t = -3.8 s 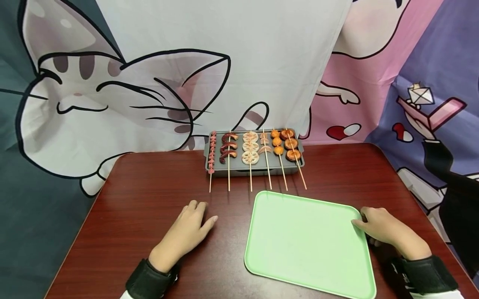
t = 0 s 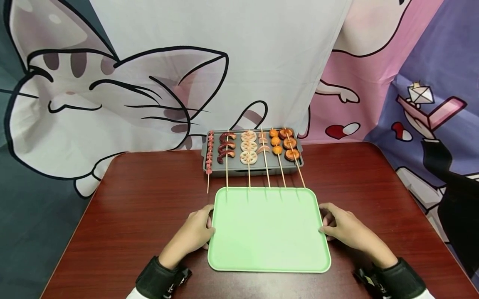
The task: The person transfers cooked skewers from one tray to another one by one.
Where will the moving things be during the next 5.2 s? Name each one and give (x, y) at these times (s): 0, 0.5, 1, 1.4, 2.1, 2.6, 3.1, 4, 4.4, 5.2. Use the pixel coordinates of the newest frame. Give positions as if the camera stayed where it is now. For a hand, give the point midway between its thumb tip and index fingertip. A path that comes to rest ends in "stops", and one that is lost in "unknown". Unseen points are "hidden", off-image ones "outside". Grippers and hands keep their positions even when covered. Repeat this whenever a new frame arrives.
green plastic tray: (268, 229) (263, 226) (259, 223) (257, 221) stops
left hand: (210, 217) (205, 217) (201, 215) (200, 213) stops
right hand: (311, 219) (305, 213) (300, 209) (298, 207) (298, 206) (298, 203) (299, 187) (294, 181) stops

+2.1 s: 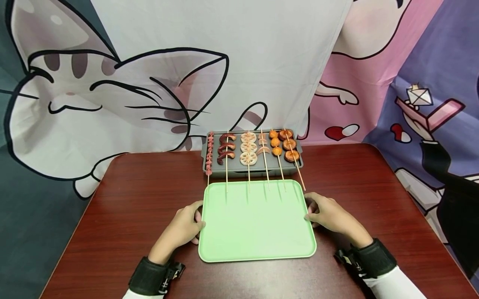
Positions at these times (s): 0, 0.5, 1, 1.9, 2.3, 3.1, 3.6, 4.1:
right hand: (298, 207) (298, 204) (299, 188) (294, 182) (292, 181) (295, 183) (296, 187) (298, 194)

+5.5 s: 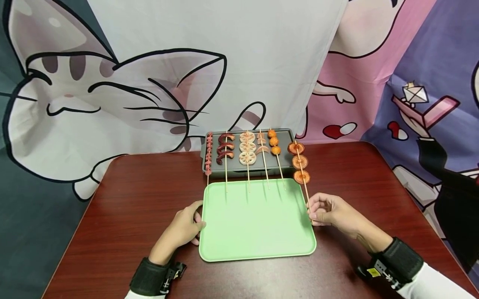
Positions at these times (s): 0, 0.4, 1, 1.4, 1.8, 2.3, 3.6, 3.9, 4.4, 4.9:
brown mushroom skewer: (302, 177) (303, 184) (305, 194) (305, 203) (303, 212) (302, 218) (302, 222) stops
right hand: (302, 214) (305, 222) (308, 234) (308, 244) (308, 253) (309, 261) (308, 266) (308, 264) (308, 251) (302, 215)

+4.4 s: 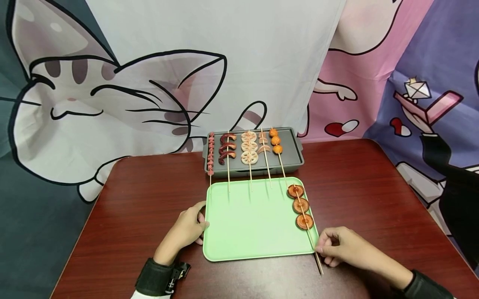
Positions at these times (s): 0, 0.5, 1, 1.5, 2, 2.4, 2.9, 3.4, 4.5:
orange ball skewer: (278, 149) (278, 149) (278, 149) (278, 149) (278, 149) (278, 149) (278, 149) (283, 148) (289, 163)
right hand: (311, 249) (305, 214) (298, 184) (285, 176) (278, 179) (276, 180) (277, 180) (281, 183) (287, 208)

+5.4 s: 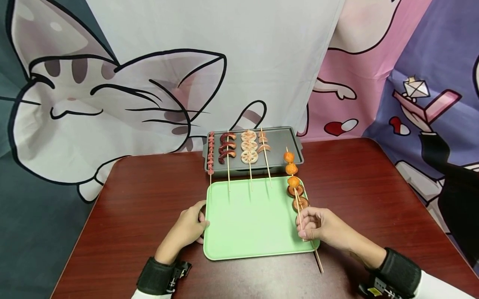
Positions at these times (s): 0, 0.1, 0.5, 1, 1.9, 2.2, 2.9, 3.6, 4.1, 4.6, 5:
orange ball skewer: (293, 182) (293, 186) (293, 197) (291, 207) (289, 214) stops
right hand: (294, 231) (294, 235) (296, 249) (298, 259) (297, 264) (298, 264) (298, 268) (293, 229) (280, 194) (274, 182) (270, 178)

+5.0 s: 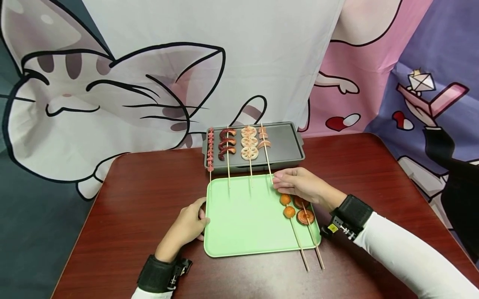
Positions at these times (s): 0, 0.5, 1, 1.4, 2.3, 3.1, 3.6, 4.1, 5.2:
pink shrimp skewer: (265, 145) (265, 145) (265, 145) (265, 145) (271, 139) (272, 149) (273, 157) (275, 166) (278, 194)
right hand: (271, 175) (264, 176) (263, 174) (262, 175) (268, 173) (271, 188) (272, 199) (275, 210) (282, 241)

